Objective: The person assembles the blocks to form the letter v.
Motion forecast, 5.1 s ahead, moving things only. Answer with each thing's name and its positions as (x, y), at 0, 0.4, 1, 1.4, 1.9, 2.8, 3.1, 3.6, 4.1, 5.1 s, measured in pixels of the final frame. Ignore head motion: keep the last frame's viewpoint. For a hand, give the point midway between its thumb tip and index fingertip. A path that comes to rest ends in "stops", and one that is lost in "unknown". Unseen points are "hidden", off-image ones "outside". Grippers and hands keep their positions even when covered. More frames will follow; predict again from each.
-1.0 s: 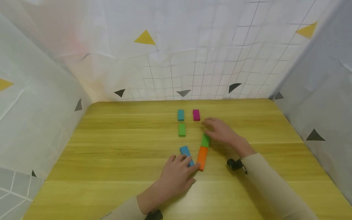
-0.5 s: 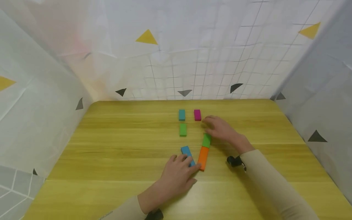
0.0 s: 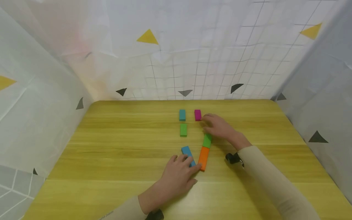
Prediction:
right hand: (205, 124) (205, 121) (205, 119) (204, 117) (202, 117) (201, 117) (201, 117) (201, 117) (202, 118) (204, 119)

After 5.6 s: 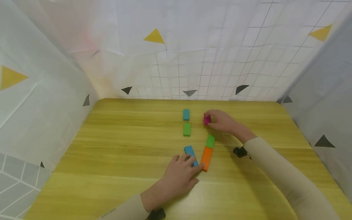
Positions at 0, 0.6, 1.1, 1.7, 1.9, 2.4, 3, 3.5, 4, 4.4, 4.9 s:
magenta block: (207, 120) (210, 121) (211, 122) (213, 124) (212, 125) (213, 126) stops
right hand: (210, 121) (212, 122) (215, 124) (215, 127) (215, 127) (215, 129) stops

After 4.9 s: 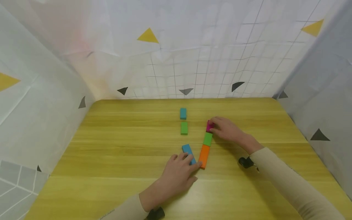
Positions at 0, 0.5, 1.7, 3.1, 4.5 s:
left hand: (204, 171) (204, 171) (204, 171) (204, 169) (192, 142)

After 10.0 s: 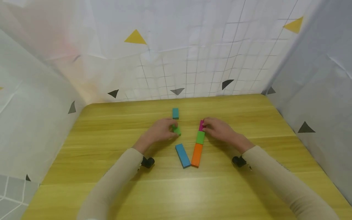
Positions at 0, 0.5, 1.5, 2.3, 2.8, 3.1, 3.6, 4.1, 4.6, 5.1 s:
green block: (177, 130) (176, 132) (175, 135) (176, 137) stops
left hand: (181, 132) (181, 134) (179, 139) stops

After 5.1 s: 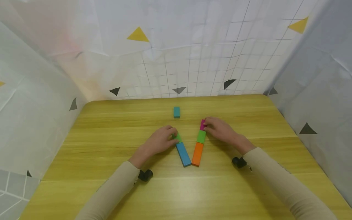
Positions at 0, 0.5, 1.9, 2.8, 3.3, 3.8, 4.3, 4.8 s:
left hand: (181, 140) (180, 138) (177, 127) (176, 119) (176, 115) (179, 114) (181, 114) (181, 114)

